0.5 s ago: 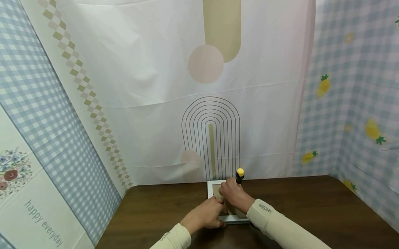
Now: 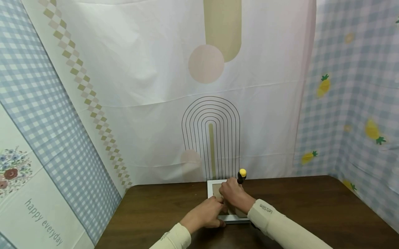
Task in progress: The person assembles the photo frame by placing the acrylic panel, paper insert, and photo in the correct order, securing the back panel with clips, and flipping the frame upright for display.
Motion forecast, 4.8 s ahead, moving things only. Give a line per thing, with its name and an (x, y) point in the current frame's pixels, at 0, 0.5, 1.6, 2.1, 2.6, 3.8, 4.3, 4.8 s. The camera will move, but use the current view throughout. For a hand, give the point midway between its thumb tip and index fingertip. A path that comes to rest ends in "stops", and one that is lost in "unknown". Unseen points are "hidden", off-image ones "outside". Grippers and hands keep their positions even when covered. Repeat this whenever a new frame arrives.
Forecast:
black and yellow screwdriver: (242, 178) (246, 177) (254, 175) (257, 174) (259, 173) (263, 179) stops

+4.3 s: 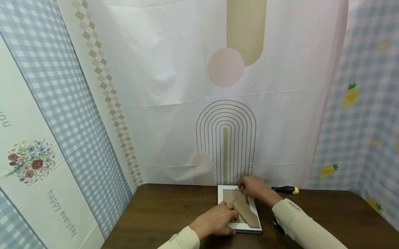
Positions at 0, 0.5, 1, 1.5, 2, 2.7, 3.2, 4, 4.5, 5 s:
black and yellow screwdriver: (277, 190) (276, 190) (275, 190) (276, 191) (275, 191) (275, 193) (275, 196) (276, 199) (279, 202) (287, 205)

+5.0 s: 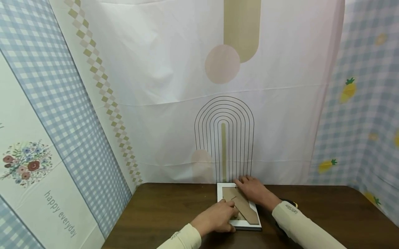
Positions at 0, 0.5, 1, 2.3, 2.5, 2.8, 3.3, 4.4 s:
black and yellow screwdriver: (287, 201) (285, 199) (284, 196) (287, 202) (288, 203) (289, 205) (291, 209) (294, 215)
right hand: (238, 183) (241, 186) (243, 196) (245, 205) (245, 206) (246, 208) (246, 212) (246, 216)

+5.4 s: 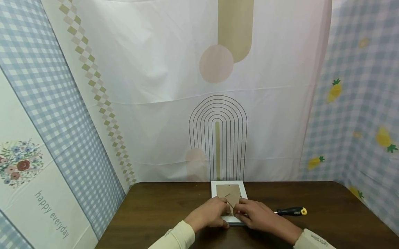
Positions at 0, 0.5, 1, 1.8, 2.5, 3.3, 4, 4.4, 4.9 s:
black and yellow screwdriver: (281, 212) (280, 212) (279, 213) (278, 210) (279, 208) (279, 205) stops

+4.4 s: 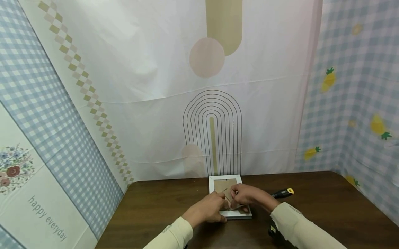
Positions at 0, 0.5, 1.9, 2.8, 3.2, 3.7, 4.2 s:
black and yellow screwdriver: (276, 195) (276, 195) (279, 191) (271, 189) (269, 188) (263, 186) (257, 185)
right hand: (235, 203) (235, 204) (234, 201) (229, 192) (225, 191) (220, 190) (219, 189)

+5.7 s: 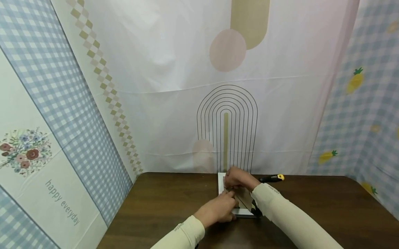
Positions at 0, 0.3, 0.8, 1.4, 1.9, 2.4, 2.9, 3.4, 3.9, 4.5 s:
black and yellow screwdriver: (264, 180) (266, 181) (269, 182) (269, 183) (268, 183) (269, 183) (284, 193) hidden hidden (274, 194)
right hand: (231, 182) (231, 183) (233, 184) (233, 183) (233, 184) (233, 184) (231, 183) (236, 179) (244, 172) (256, 170)

